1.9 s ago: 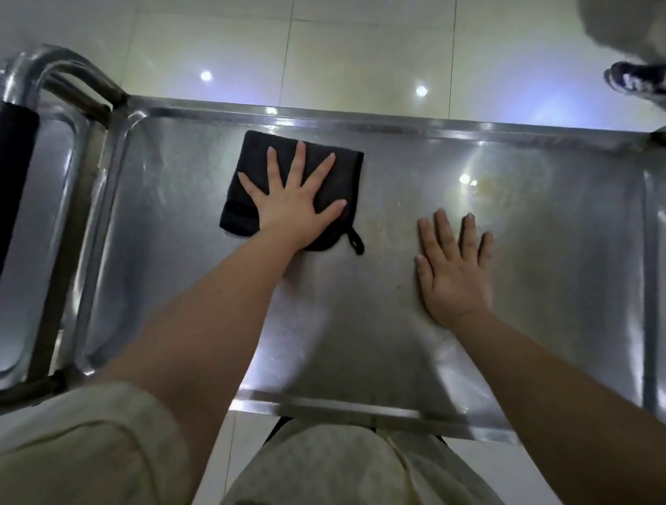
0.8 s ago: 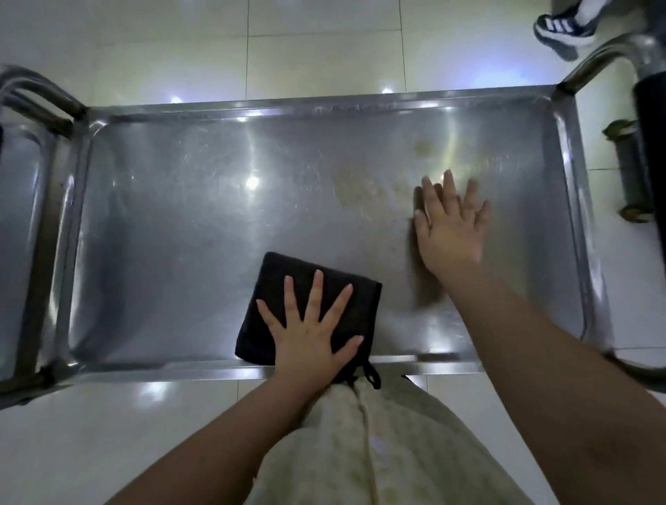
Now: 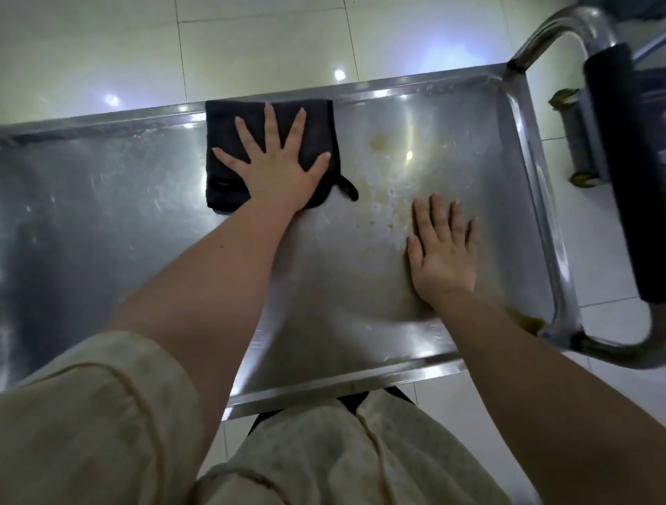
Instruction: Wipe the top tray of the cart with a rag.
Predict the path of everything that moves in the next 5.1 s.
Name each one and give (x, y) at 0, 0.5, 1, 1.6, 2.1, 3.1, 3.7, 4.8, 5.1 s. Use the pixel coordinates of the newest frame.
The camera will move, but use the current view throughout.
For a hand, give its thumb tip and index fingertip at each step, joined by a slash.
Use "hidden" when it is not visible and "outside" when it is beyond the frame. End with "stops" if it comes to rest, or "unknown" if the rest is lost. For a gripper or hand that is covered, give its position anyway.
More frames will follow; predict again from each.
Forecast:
folded dark gray rag: (272, 156) (334, 303) (333, 304) (364, 324) (374, 293) (407, 294) (410, 315) (501, 321) (495, 288)
left hand: (328, 153)/(300, 113) (386, 327)/(373, 276) (384, 321)/(371, 272) (420, 331)/(391, 292) (414, 292)/(398, 250) (452, 292)/(424, 248) (333, 233)/(320, 198) (386, 185)/(372, 151) (382, 185)/(370, 150)
right hand: (413, 236)/(421, 201) (413, 233)/(422, 197) (456, 210)/(469, 172) (462, 191)/(466, 156) (461, 196)/(467, 157) (461, 188)/(464, 152) (362, 304)/(358, 261) (458, 310)/(496, 266) (449, 285)/(479, 234)

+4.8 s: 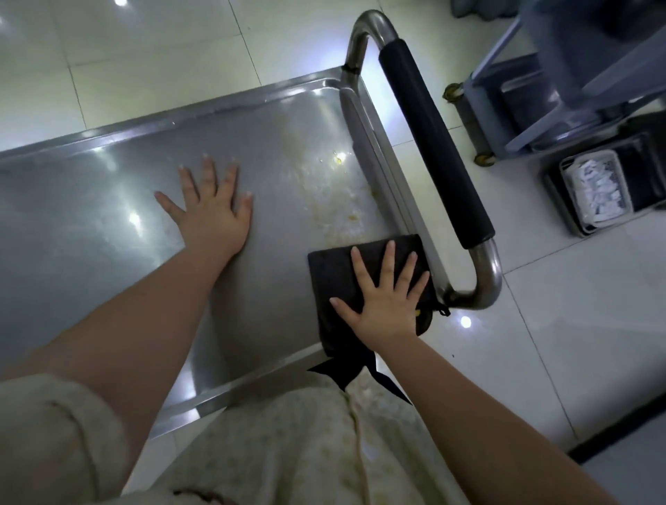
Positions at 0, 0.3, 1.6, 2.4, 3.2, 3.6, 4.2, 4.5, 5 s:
folded dark gray rag: (371, 296) (364, 267) (370, 260) (343, 185) (370, 268) (262, 307) (269, 321) (249, 324) (243, 334)
left hand: (247, 193)/(231, 163) (246, 193)/(229, 163) (240, 182)/(221, 153) (242, 186)/(223, 155) (172, 307)/(162, 269) (168, 305)/(160, 269) (168, 306)/(164, 271) (162, 305)/(175, 285) (200, 319)/(191, 311)
right hand: (334, 295)/(360, 248) (325, 274)/(343, 222) (333, 270)/(349, 229) (309, 200)/(323, 154) (335, 279)/(351, 232) (229, 330)/(233, 273) (231, 347)/(237, 289) (234, 293)/(226, 259) (241, 288)/(238, 274)

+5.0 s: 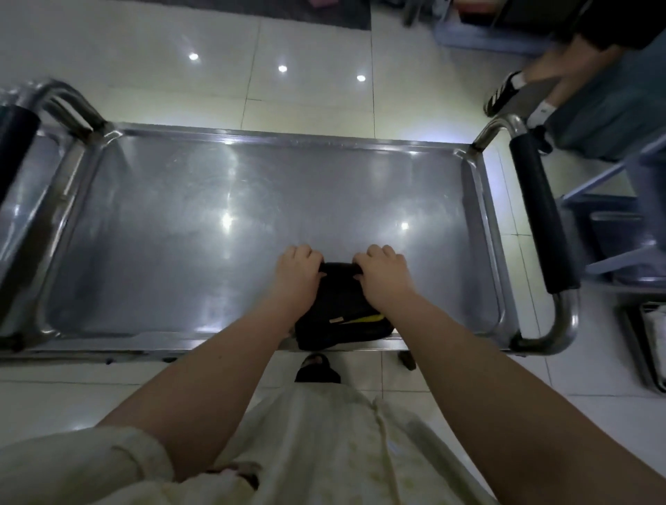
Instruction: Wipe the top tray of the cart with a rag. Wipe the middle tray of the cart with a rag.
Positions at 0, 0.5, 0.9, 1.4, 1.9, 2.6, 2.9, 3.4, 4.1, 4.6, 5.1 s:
folded dark gray rag: (341, 304) (379, 373) (379, 488) (342, 460) (348, 408) (359, 334) (364, 313) (358, 306) (398, 322) (398, 327) (396, 273)
left hand: (315, 280)/(312, 271) (345, 356)/(346, 347) (339, 486)/(334, 459) (308, 456)/(314, 444) (324, 401)/(333, 393) (335, 301)/(341, 290) (324, 292)/(324, 274) (323, 290)/(323, 273) (325, 293)/(325, 276) (352, 291)/(344, 268) (351, 285)/(345, 263)
right hand: (357, 268)/(356, 258) (419, 357)/(406, 346) (418, 466)/(406, 455) (371, 464)/(359, 453) (375, 412)/(365, 401) (341, 328)/(350, 306) (344, 306)/(354, 284) (337, 304)/(343, 281) (379, 319)/(388, 296) (377, 327)/(385, 303) (373, 273)/(381, 251)

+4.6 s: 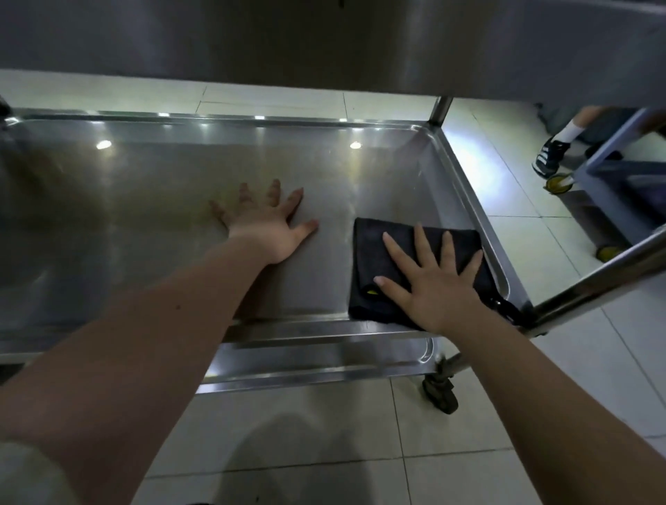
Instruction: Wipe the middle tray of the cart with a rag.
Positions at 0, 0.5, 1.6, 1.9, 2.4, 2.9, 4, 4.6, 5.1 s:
folded dark gray rag: (421, 274) (398, 193) (384, 187) (383, 183) (389, 257) (355, 171) (340, 264) (278, 271) (264, 239)
left hand: (318, 217)/(301, 184) (318, 213)/(304, 180) (312, 207)/(299, 172) (312, 204)/(299, 176) (298, 200)/(288, 173) (292, 196)/(281, 169) (266, 205)/(270, 178) (317, 257)/(293, 220) (309, 230)/(283, 189)
right hand: (377, 277)/(387, 232) (357, 192)/(368, 161) (346, 187)/(353, 158) (348, 183)/(357, 156) (362, 265)/(354, 224) (323, 167)/(329, 143) (300, 263)/(304, 226) (327, 207)/(333, 187) (329, 200)/(329, 176)

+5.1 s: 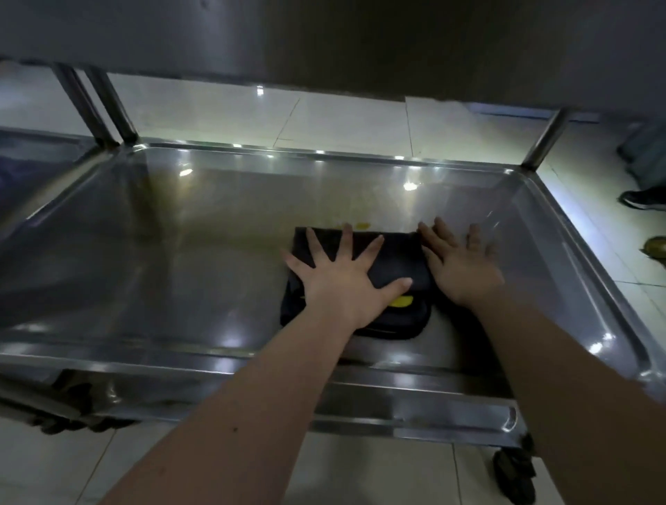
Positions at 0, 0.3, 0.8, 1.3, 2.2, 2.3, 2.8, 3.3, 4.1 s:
folded dark gray rag: (357, 281) (353, 218) (331, 267) (292, 308) (274, 226) (259, 250) (219, 294) (158, 295) (189, 217)
left hand: (410, 278)/(381, 230) (398, 217)/(374, 184) (376, 277)/(367, 234) (343, 315)/(327, 262) (311, 238)/(304, 200) (297, 263)/(294, 220) (287, 293)/(271, 244) (225, 292)/(211, 243) (237, 218)/(228, 187)
right hand: (425, 246)/(424, 221) (422, 245)/(423, 220) (423, 244)/(422, 221) (382, 237)/(388, 209) (354, 249)/(362, 222) (354, 250)/(361, 222) (355, 250)/(363, 223) (266, 227)/(282, 205) (257, 239)/(273, 209)

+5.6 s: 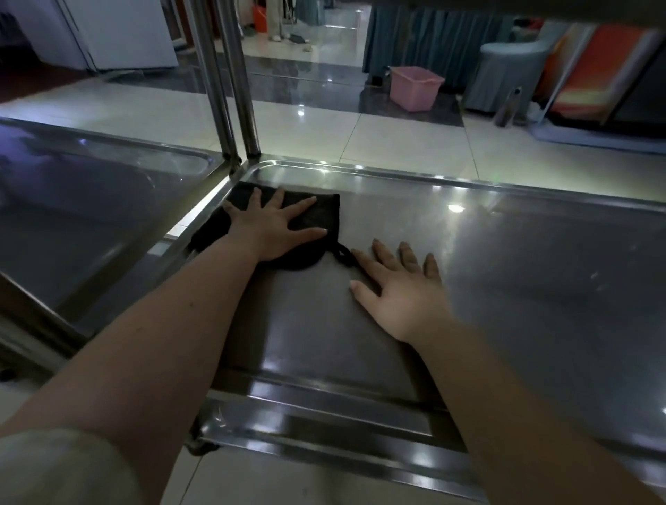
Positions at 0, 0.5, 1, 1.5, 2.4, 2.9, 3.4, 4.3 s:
folded dark gray rag: (273, 225) (231, 308) (251, 259) (219, 309) (336, 347) outside outside outside
left hand: (324, 231)/(314, 197) (290, 325)/(283, 264) (303, 266)/(297, 225) (282, 326)/(272, 266) (420, 365)/(387, 294) outside outside outside
right hand: (353, 278)/(355, 243) (343, 285)/(356, 247) (344, 289)/(355, 247) (345, 288)/(356, 248) (477, 344)/(476, 294) outside outside outside

